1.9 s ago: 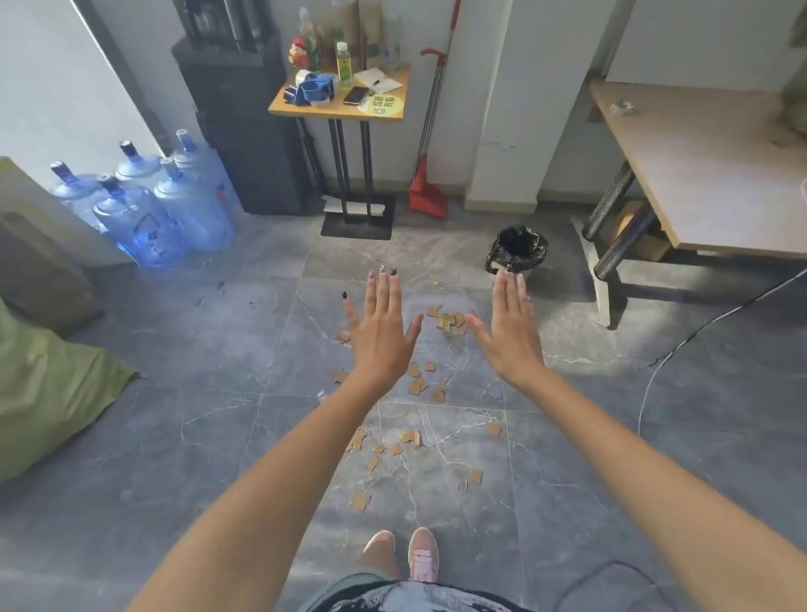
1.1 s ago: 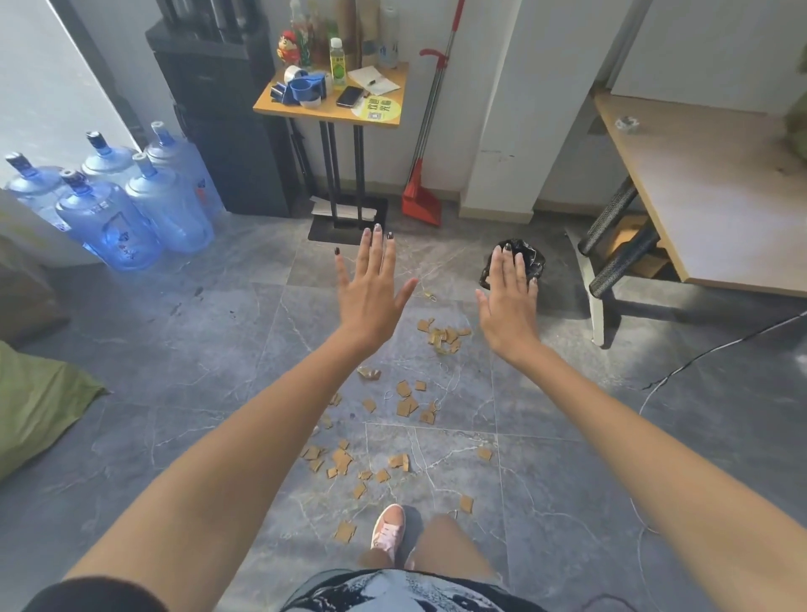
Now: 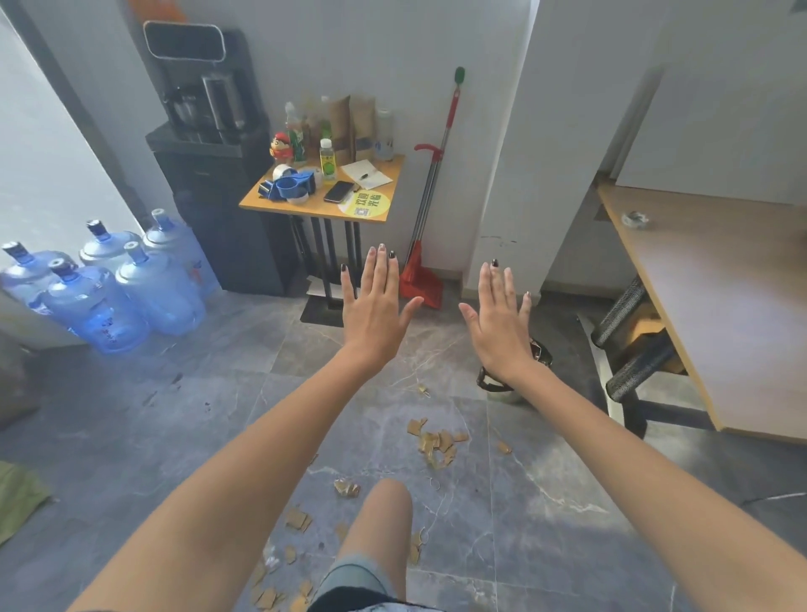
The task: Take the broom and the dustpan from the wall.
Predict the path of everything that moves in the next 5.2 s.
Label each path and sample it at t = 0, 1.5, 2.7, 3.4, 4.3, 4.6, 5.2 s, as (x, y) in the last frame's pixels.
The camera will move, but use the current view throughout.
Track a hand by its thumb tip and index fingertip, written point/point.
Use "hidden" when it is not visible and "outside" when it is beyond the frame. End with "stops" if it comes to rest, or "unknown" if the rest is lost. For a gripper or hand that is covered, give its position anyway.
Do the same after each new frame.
red broom with metal handle: (431, 196) (431, 196) (431, 196) (431, 196) (441, 207) (442, 207) (452, 189)
red long-handled dustpan: (422, 286) (422, 286) (422, 286) (422, 286) (434, 169) (442, 167) (440, 158)
left hand: (419, 295)/(389, 255) (398, 153)/(387, 135) (439, 100)/(430, 81) (439, 132)/(436, 123) (427, 145)/(430, 146) (437, 145)/(432, 148) (446, 127)/(432, 129)
right hand: (464, 302)/(488, 266) (417, 162)/(440, 148) (448, 107)/(464, 91) (448, 102)/(457, 109) (446, 112)/(448, 114) (444, 105)/(446, 106) (447, 79)/(452, 82)

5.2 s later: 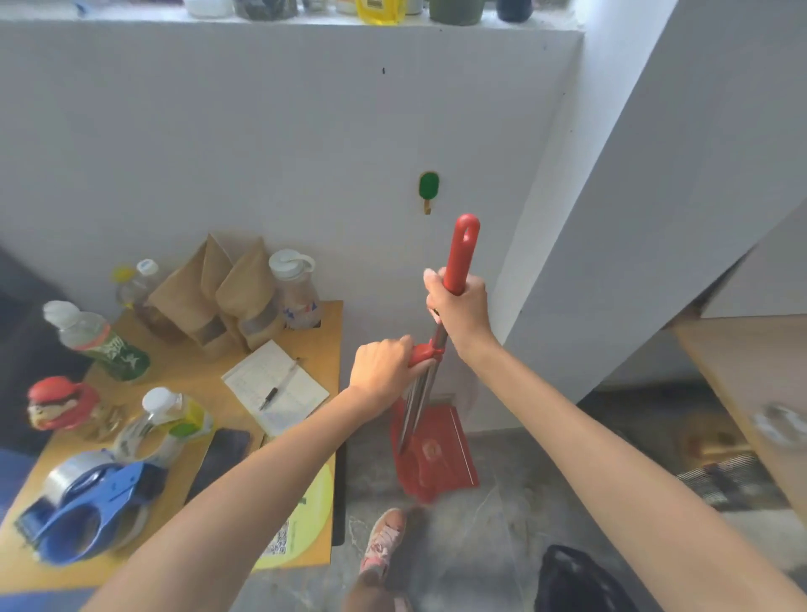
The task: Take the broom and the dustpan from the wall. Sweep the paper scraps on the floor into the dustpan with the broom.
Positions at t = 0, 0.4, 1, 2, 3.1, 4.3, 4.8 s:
red broom with metal handle: (435, 353) (434, 381) (439, 463) (427, 536) (408, 559) (456, 601) outside
red long-handled dustpan: (436, 454) (427, 541) outside outside outside outside outside
left hand: (434, 358)/(401, 356) (423, 424)/(386, 421) (408, 562)/(361, 549) outside outside outside outside
right hand: (427, 275)/(445, 297) (399, 368)/(435, 374) (365, 538)/(409, 566) outside outside outside outside

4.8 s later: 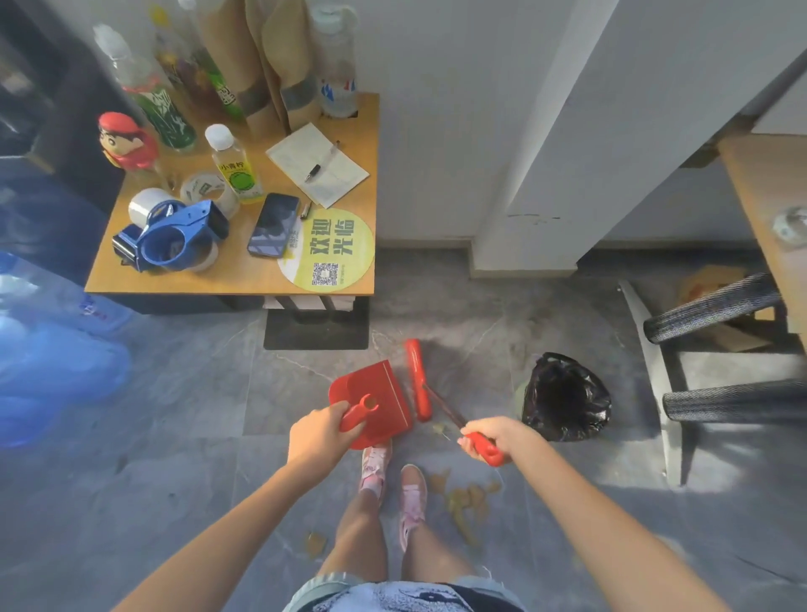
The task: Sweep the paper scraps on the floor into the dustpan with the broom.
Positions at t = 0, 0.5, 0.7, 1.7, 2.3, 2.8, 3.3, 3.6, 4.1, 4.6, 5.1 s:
red broom with metal handle: (446, 409) (476, 438) (483, 461) (465, 586) outside outside outside outside outside outside outside
red long-handled dustpan: (373, 401) (388, 435) (384, 464) (329, 564) outside outside outside outside outside outside outside
pile of brown paper scraps: (464, 501) (464, 501) (464, 501) (464, 501) outside outside outside outside outside outside outside
left hand: (365, 417)/(340, 428) (367, 434)/(352, 452) (344, 462)/(324, 489) outside outside outside outside outside outside outside outside
right hand: (461, 432)/(461, 440) (497, 482)/(503, 481) (504, 517)/(506, 507) outside outside outside outside outside outside outside outside

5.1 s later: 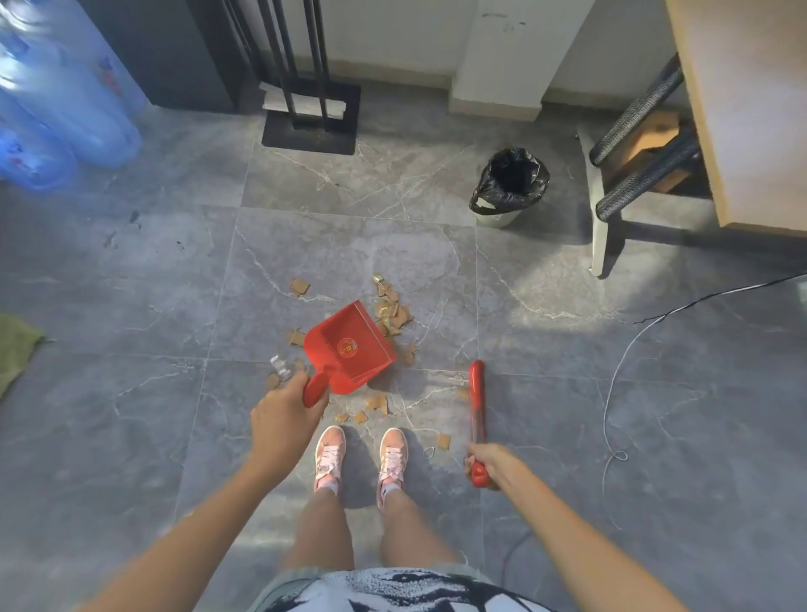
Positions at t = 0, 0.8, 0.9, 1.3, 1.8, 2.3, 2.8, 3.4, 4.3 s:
red broom with metal handle: (478, 416) (451, 393) (449, 407) (469, 495) (409, 515) (377, 446) (391, 297) (395, 287) (329, 270)
red long-handled dustpan: (348, 347) (345, 377) (341, 386) (310, 430) (300, 458) (243, 466) (249, 360) (288, 319) (261, 340)
pile of brown paper scraps: (392, 318) (392, 318) (392, 318) (392, 318) (392, 318) (392, 318) (392, 318) (382, 326) (356, 332)
left hand: (327, 389)/(306, 402) (319, 407)/(299, 428) (312, 413)/(290, 434) (286, 455)/(265, 469) (271, 474)/(251, 483) (202, 464)/(179, 499) (228, 354)/(210, 386) (249, 317)/(236, 347) (235, 334)/(231, 366)
right hand: (465, 456)/(469, 455) (471, 429)/(479, 426) (475, 448)/(485, 447) (486, 544)/(489, 547) (414, 550)/(415, 550) (408, 483)/(412, 483) (415, 316)/(411, 313) (427, 322)/(425, 320) (356, 307)/(362, 300)

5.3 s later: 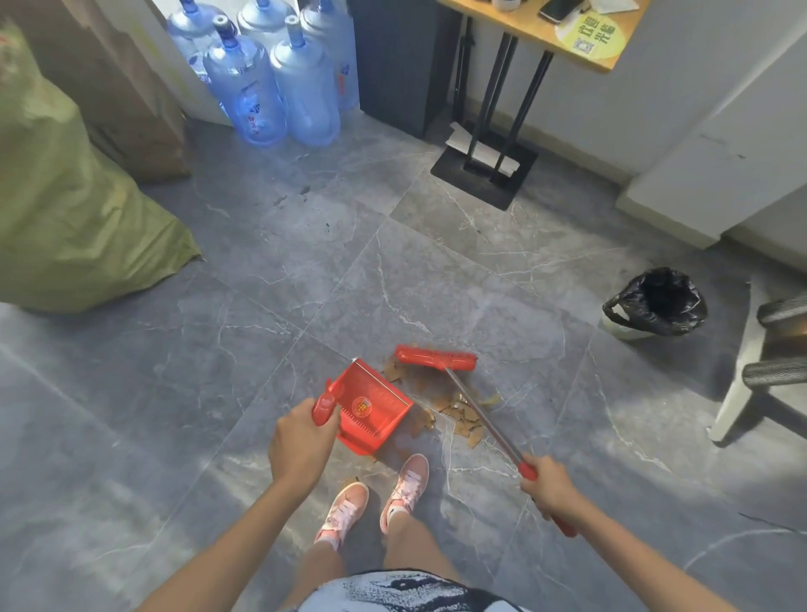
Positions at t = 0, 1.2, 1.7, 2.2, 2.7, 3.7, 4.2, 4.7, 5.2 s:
red broom with metal handle: (479, 414) (460, 440) (374, 432) (323, 427) (432, 438) (396, 562) (389, 554) (461, 484) (450, 403)
red long-handled dustpan: (363, 408) (324, 444) (259, 453) (213, 469) (263, 471) (260, 521) (224, 567) (293, 517) (324, 448)
pile of brown paper scraps: (451, 406) (420, 418) (374, 430) (374, 430) (415, 427) (424, 438) (424, 438) (449, 437) (445, 434)
left hand: (338, 401)/(324, 432) (295, 440)/(279, 466) (232, 465)/(215, 495) (195, 483)/(178, 510) (213, 502)/(202, 521) (199, 556)/(187, 578) (173, 602)/outside (236, 541)/(227, 567) (273, 445)/(258, 480)
right hand: (533, 484)/(519, 473) (507, 523)/(502, 514) (406, 491)/(408, 491) (350, 448)/(353, 449) (470, 473)/(473, 478) outside (445, 599)/(444, 600) (510, 533)/(506, 531) (501, 440)/(504, 445)

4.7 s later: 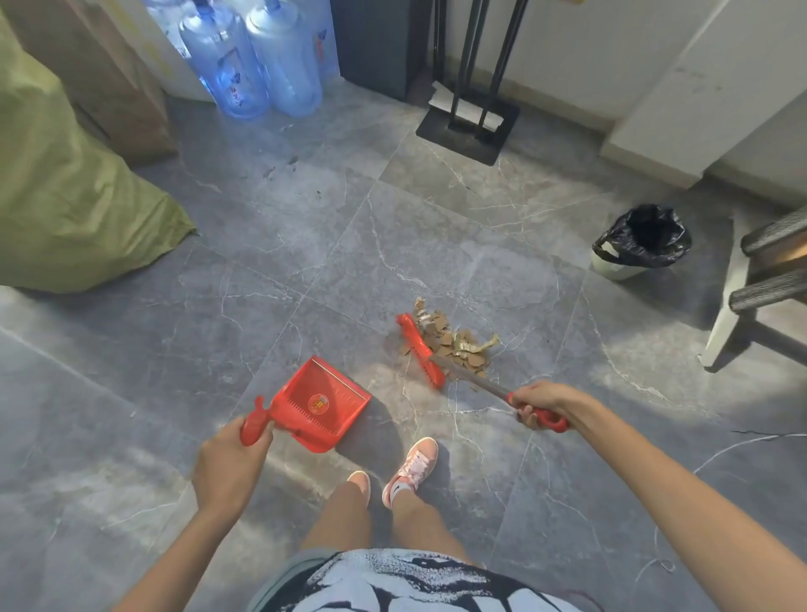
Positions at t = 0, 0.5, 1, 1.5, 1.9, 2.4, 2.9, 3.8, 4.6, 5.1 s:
red broom with metal handle: (468, 376) (452, 298) (447, 278) (471, 301) (487, 291) (516, 285) (565, 317) (540, 359) (501, 342) (435, 334)
red long-handled dustpan: (318, 404) (340, 340) (345, 288) (353, 283) (360, 291) (380, 290) (386, 290) (406, 286) (413, 284) (399, 291)
pile of brown paper scraps: (454, 347) (449, 326) (441, 301) (446, 305) (462, 308) (462, 308) (462, 308) (462, 308) (469, 305) (426, 299)
left hand: (268, 424)/(263, 444) (293, 338)/(283, 367) (302, 290)/(289, 312) (316, 282)/(297, 302) (328, 284)/(306, 293) (353, 276)/(332, 281) (364, 273)/(351, 274) (397, 270)/(382, 270) (410, 266)/(395, 263) (415, 269)/(398, 270)
right hand: (516, 411)/(511, 410) (501, 325)/(504, 328) (475, 292)/(482, 292) (501, 321)/(506, 323) (525, 315)/(526, 316) (545, 311)/(548, 312) (582, 355)/(587, 350) (543, 396)/(541, 400) (495, 374)/(495, 377) (426, 373)/(421, 379)

